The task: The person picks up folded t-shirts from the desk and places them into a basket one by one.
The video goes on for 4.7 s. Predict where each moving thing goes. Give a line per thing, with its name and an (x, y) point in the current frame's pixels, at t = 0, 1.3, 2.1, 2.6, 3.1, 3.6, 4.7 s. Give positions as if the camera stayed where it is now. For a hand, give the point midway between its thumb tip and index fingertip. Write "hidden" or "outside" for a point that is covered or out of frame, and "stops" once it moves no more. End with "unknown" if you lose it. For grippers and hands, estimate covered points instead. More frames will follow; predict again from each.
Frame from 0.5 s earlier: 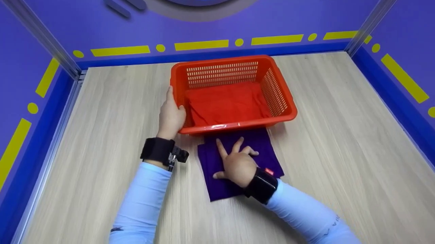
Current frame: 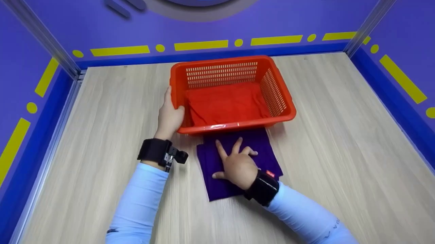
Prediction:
folded purple t-shirt: (239, 163) (239, 163) (239, 162) (238, 161) (238, 162) (239, 163) (244, 150)
left hand: (178, 98) (200, 161) (212, 167) (222, 161) (230, 160) (228, 162) (226, 148)
right hand: (217, 162) (276, 156) (264, 159) (258, 161) (255, 161) (257, 162) (270, 145)

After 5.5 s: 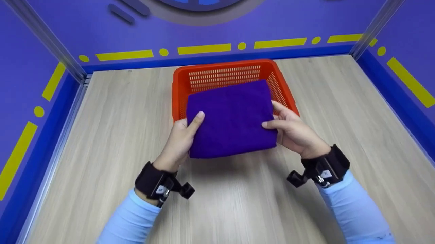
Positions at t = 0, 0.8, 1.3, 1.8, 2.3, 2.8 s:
folded purple t-shirt: (232, 119) (231, 100) (229, 105) stops
left hand: (209, 120) (208, 100) (203, 103) (205, 110) (205, 112) (208, 106)
right hand: (262, 115) (254, 97) (258, 98) (252, 104) stops

